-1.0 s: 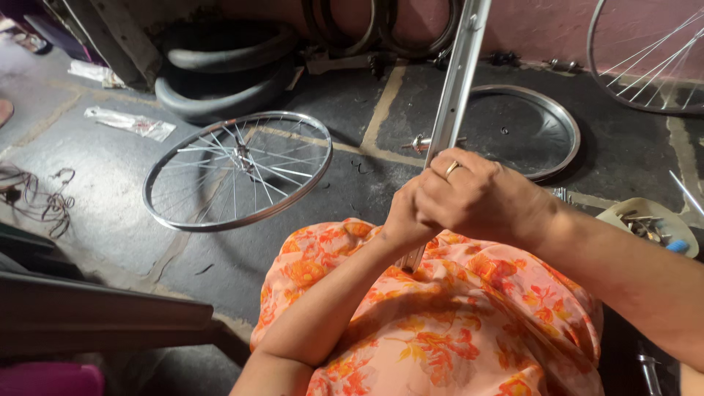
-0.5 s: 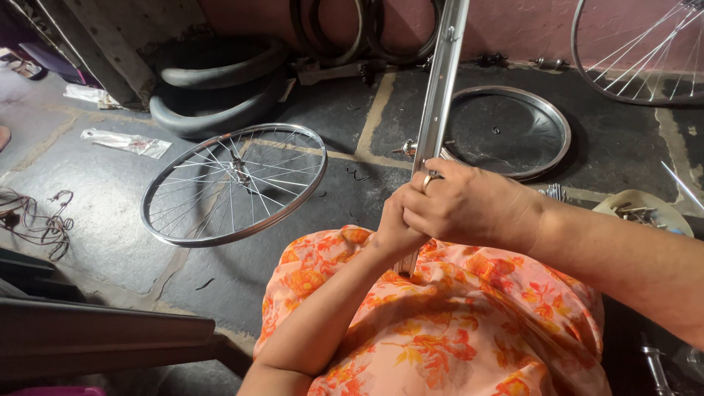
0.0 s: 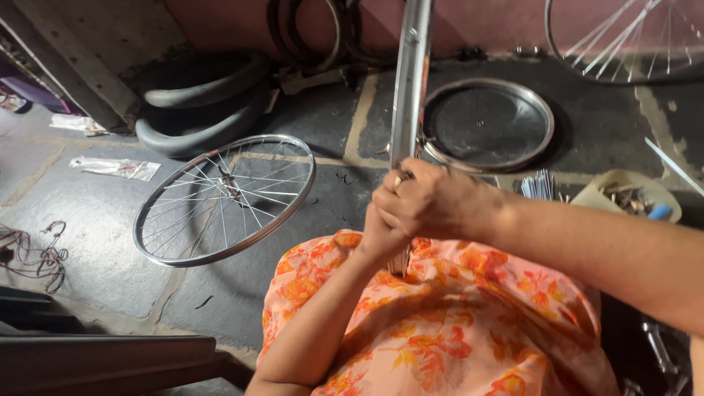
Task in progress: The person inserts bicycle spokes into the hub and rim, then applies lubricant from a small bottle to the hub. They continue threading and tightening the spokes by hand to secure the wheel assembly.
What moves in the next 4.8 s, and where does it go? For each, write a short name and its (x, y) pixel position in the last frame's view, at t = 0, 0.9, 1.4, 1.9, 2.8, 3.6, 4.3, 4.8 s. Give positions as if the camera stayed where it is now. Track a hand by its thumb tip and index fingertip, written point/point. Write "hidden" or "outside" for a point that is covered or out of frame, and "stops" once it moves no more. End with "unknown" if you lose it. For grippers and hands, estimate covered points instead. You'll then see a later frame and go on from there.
partly laced silver bicycle wheel: (407, 119) (403, 138) (398, 147) (392, 127) (426, 119) (426, 130) (424, 133) (421, 138)
left hand: (420, 210)/(413, 199) (413, 220)/(404, 203) (408, 227)/(407, 210) (392, 179)/(379, 147) (435, 190)/(423, 172) (437, 201)/(421, 195) (435, 203)/(421, 190) (427, 218)/(430, 192)
right hand: (397, 210)/(400, 201) (404, 203)/(407, 203) (407, 159)/(420, 166) (451, 179)/(450, 170) (452, 184)/(445, 179) (431, 174)/(427, 158) (427, 179)/(426, 166) (448, 176)/(448, 162)

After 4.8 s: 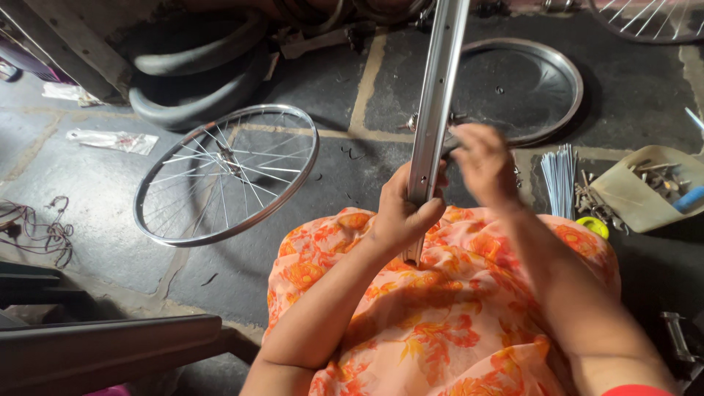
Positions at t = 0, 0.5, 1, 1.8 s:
partly laced silver bicycle wheel: (433, 110) (423, 128) (429, 125) (447, 105)
left hand: (437, 199)/(441, 171) (427, 220)/(430, 195) (430, 222)/(433, 192) (455, 190)/(448, 157)
right hand: (461, 151)/(462, 135) (509, 200)/(507, 197) (496, 194)/(501, 195) (439, 181)/(424, 176)

